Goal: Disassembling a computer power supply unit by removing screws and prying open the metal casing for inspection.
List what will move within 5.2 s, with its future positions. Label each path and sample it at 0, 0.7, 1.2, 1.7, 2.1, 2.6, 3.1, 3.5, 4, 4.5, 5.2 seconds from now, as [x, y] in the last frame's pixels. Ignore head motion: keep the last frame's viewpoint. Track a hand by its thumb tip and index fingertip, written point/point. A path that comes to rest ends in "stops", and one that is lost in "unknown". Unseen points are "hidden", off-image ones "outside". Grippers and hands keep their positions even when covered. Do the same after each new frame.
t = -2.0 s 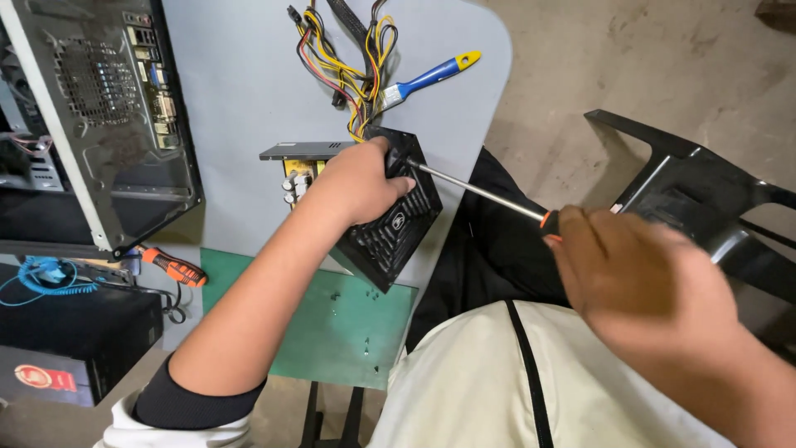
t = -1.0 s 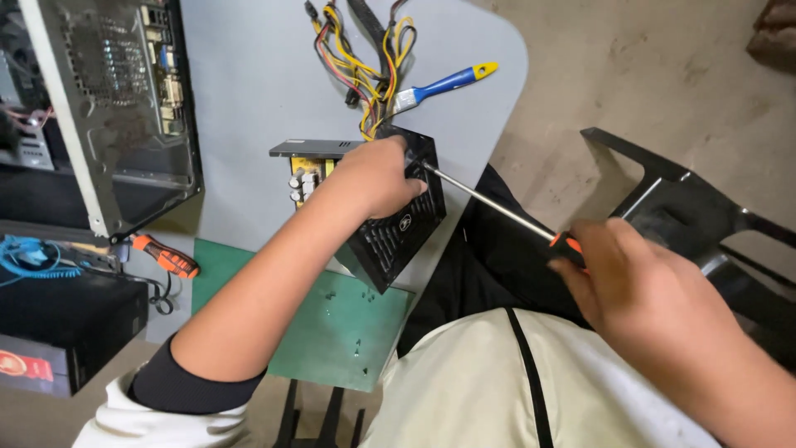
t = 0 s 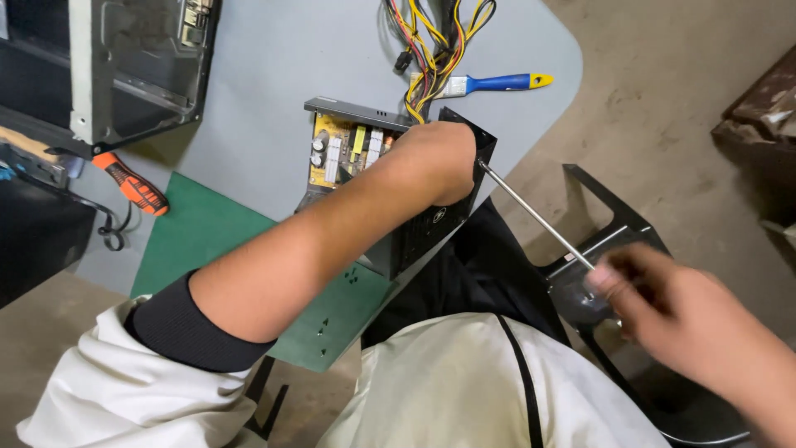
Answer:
black power supply unit with cables: [392, 180] [391, 178] [383, 168] [385, 179] [403, 181] [418, 183] [417, 184] [415, 183] [410, 183] [411, 181] [400, 177]
long screwdriver with orange and black handle: [592, 268] [595, 271] [582, 287] [574, 292] [574, 293] [543, 277] [534, 279] [523, 311] [535, 300] [544, 291] [567, 249]
left hand: [443, 172]/[448, 176] [444, 187]/[454, 176] [439, 202]/[450, 184] [451, 205]/[436, 180] [447, 190]/[429, 154] [450, 187]/[427, 149] [452, 186]/[430, 151] [457, 187]/[432, 145] [453, 188]/[435, 145] [458, 178]/[431, 136] [456, 177]/[434, 137]
right hand: [594, 274]/[604, 288] [588, 292]/[612, 295] [579, 286]/[590, 327] [586, 282]/[568, 311] [576, 306]/[577, 309] [549, 299]/[540, 271] [539, 299]/[527, 275] [525, 313]/[509, 325] [521, 309]/[527, 320] [557, 312]/[530, 272] [567, 267]/[587, 267]

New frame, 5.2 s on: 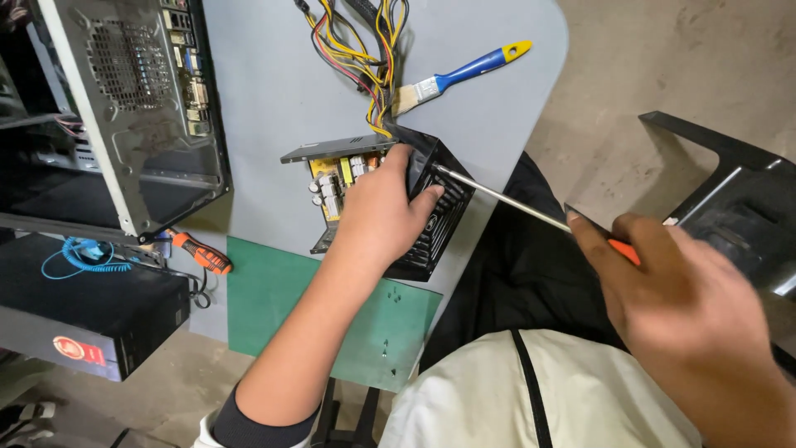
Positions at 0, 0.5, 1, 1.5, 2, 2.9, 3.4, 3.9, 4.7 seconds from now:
long screwdriver with orange and black handle: [578, 233] [609, 212] [598, 232] [612, 192] [611, 205] [613, 187] [610, 182] [604, 169] [597, 186]
left hand: [435, 188]/[409, 155] [435, 186]/[409, 156] [431, 190]/[408, 159] [430, 186]/[405, 153] [429, 181]/[401, 157] [429, 182]/[403, 160] [426, 180]/[397, 152] [422, 174]/[394, 144] [421, 177]/[393, 145]
right hand: [578, 254]/[612, 248] [634, 200]/[637, 218] [602, 256]/[605, 260] [635, 208]/[630, 167] [620, 210]/[633, 221] [667, 180]/[654, 200] [668, 217]/[689, 173] [680, 219]/[700, 142] [652, 235]/[675, 135]

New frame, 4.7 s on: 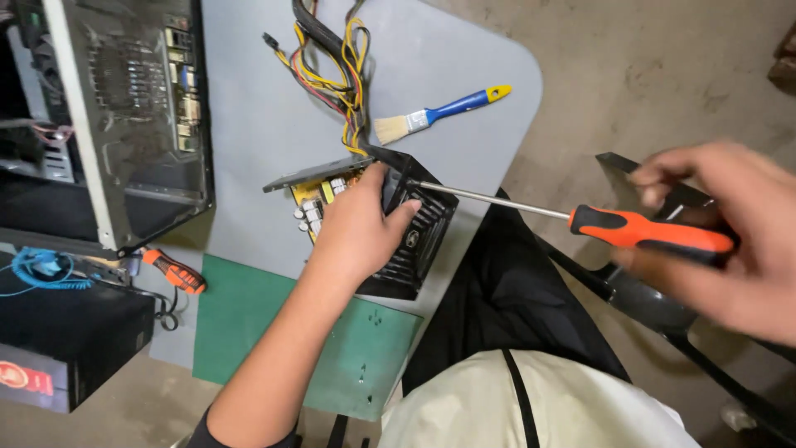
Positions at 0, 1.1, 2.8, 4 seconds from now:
black power supply unit with cables: [371, 221] [372, 228] [379, 227] [342, 238]
long screwdriver with orange and black handle: [575, 218] [581, 209] hidden [396, 61]
left hand: [413, 202]/[386, 171] [419, 208]/[390, 180] [413, 210]/[393, 189] [369, 222]/[373, 201]
right hand: [622, 262]/[639, 177] [635, 212]/[636, 234] unknown

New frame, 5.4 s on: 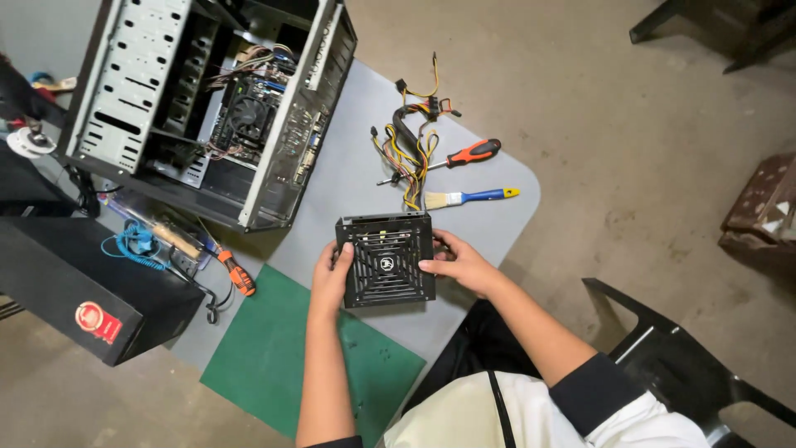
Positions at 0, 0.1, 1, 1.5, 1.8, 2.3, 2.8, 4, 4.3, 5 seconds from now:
black power supply unit with cables: [386, 260] [385, 259] [385, 257] [387, 260] [389, 260] [387, 259] [391, 269] [394, 274] stops
left hand: [352, 242]/[350, 238] [350, 240]/[351, 237] [335, 247]/[355, 241] [335, 250]/[352, 243] [337, 245]/[352, 241] [339, 238]/[347, 240] [344, 251]/[357, 250] [316, 296]/[343, 283] [369, 297]/[397, 289] [350, 295]/[357, 292]
right hand: [418, 266]/[423, 233] [418, 265]/[423, 237] [419, 259]/[417, 236] [417, 262]/[418, 239] [422, 263]/[419, 239] [411, 264]/[418, 245] [413, 274]/[424, 237] [423, 283]/[428, 245] [420, 288]/[431, 249] [424, 288]/[432, 255]

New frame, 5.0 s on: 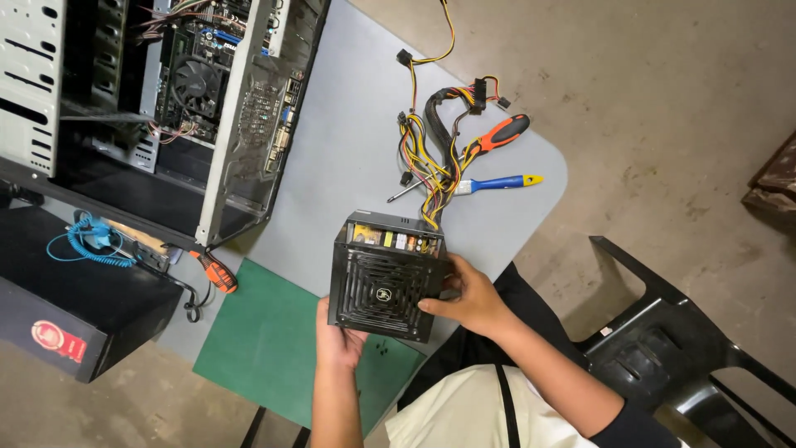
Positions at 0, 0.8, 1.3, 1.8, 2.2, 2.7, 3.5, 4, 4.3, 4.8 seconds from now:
black power supply unit with cables: [388, 280] [390, 278] [389, 275] [391, 275] [393, 268] [391, 269] [397, 266] [391, 281] stops
left hand: [340, 296]/[348, 289] [349, 287]/[350, 266] [352, 282]/[353, 268] [355, 279]/[354, 269] [359, 276]/[350, 262] [361, 273]/[350, 258] [365, 265]/[354, 253] [372, 338]/[354, 235] [365, 325]/[365, 230] [376, 329]/[379, 238]
right hand: [423, 303]/[433, 255] [421, 292]/[436, 254] [421, 292]/[436, 255] [422, 283]/[436, 257] [424, 279]/[442, 250] [422, 282]/[438, 257] [426, 274]/[441, 254] [443, 325]/[441, 220] [442, 321]/[435, 216] [445, 328]/[422, 227]

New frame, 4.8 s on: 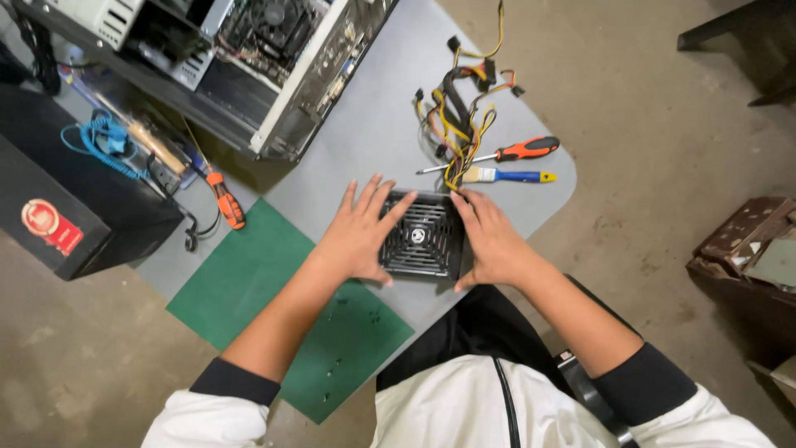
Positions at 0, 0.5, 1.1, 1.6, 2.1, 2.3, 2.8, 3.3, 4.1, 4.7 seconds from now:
left hand: [387, 286]/[414, 194] [388, 281]/[426, 195] [425, 286]/[456, 203] [416, 251]/[376, 194] [379, 235]/[371, 224] [389, 220]/[368, 194] [403, 290]/[407, 297] [415, 286]/[410, 278] [408, 270]/[362, 264] [402, 271]/[356, 265]
right hand: [453, 296]/[453, 195] [458, 289]/[441, 211] [455, 257]/[464, 193] [453, 242]/[472, 201] [452, 247]/[465, 220] [463, 228]/[476, 192] [465, 221]/[459, 201] [463, 223]/[459, 202] [467, 234]/[468, 198] [474, 233]/[477, 201]

